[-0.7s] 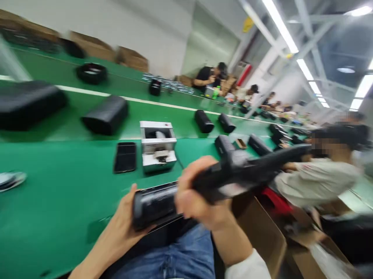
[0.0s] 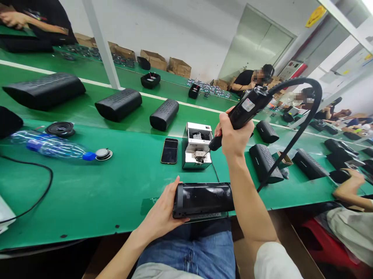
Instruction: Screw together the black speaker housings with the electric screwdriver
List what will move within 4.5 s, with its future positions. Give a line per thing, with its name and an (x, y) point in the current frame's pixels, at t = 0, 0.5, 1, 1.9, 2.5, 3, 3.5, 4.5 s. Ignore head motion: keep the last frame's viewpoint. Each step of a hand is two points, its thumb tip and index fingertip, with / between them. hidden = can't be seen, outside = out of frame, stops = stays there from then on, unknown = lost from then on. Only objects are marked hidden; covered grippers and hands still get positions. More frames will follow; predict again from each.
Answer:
black electric screwdriver: (242, 115) (231, 112) (240, 116) (308, 213) (277, 208) (276, 177) (274, 148) (285, 149)
black speaker housing: (204, 200) (204, 199) (204, 199) (205, 197) (207, 202) (213, 201) (206, 199) (205, 199)
left hand: (183, 215)/(179, 177) (183, 216)/(179, 177) (183, 215)/(178, 176) (187, 213)/(178, 175) (188, 221)/(179, 177) (192, 230)/(180, 177) (186, 220)/(180, 177) (186, 215)/(180, 176)
right hand: (219, 112)/(226, 117) (207, 116)/(214, 115) (215, 117)/(223, 120) (322, 208)/(348, 203) (258, 197)/(269, 200) unknown

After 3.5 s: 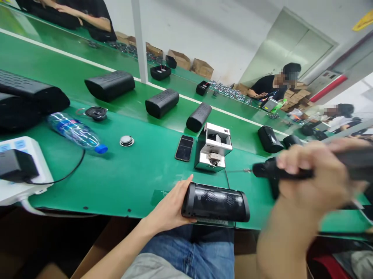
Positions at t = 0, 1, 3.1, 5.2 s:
black electric screwdriver: (318, 165) (331, 168) (337, 229) hidden
black speaker housing: (216, 203) (215, 204) hidden (254, 133)
right hand: (300, 142)/(324, 142) (310, 158)/(331, 151) (329, 222)/(307, 208) unknown

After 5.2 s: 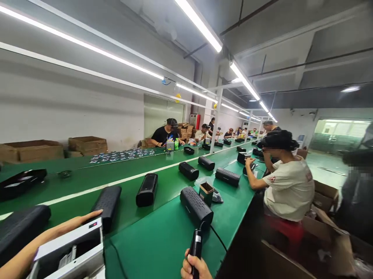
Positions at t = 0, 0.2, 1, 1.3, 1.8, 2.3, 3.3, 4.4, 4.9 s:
black electric screwdriver: hidden hidden outside outside (209, 254) (55, 254) (59, 235) (68, 229) outside

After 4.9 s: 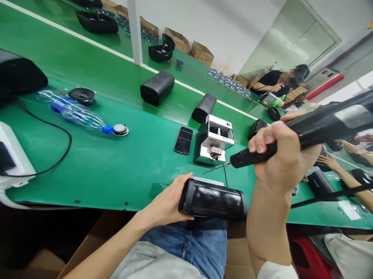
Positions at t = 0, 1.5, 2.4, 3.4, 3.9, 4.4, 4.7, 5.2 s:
black electric screwdriver: (303, 133) (264, 149) (342, 150) (287, 121) (289, 117) (318, 153) (315, 153) (275, 157)
right hand: (269, 124)/(283, 124) (230, 146)/(245, 143) (330, 127)/(335, 133) (261, 117)/(271, 116) (260, 107)/(268, 115) (292, 135)/(316, 133) (280, 137)/(304, 134) (232, 152)/(242, 154)

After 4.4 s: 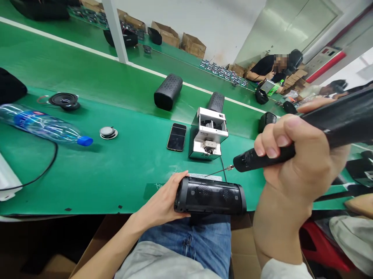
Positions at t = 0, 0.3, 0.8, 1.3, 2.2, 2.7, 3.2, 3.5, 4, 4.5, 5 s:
black electric screwdriver: (309, 136) (304, 135) (263, 145) (238, 150) (277, 103) (357, 139) (316, 154) (302, 159) (297, 156) (294, 104) (291, 112)
black speaker housing: (210, 197) (210, 198) (207, 196) (198, 194) (208, 196) stops
left hand: (186, 214)/(189, 173) (186, 214)/(189, 175) (184, 211)/(189, 175) (177, 201)/(182, 172) (183, 210)/(187, 172) (182, 208)/(187, 173) (182, 208)/(185, 174) (185, 213)/(187, 175) stops
right hand: (278, 117)/(305, 112) (264, 121)/(291, 114) (217, 145)/(228, 146) (197, 151)/(215, 152) (244, 99)/(253, 103) (299, 127)/(317, 128) (276, 145)/(289, 146) (263, 154)/(276, 157) (267, 153)/(279, 151) (256, 99)/(267, 101) (257, 107)/(270, 107)

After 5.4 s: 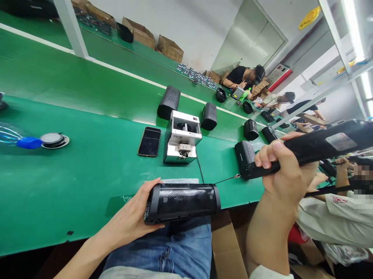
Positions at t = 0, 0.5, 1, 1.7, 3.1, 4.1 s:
black electric screwdriver: (303, 150) (290, 157) (268, 135) (237, 104) (272, 159) hidden
right hand: (271, 141)/(284, 139) (265, 150)/(278, 146) unknown

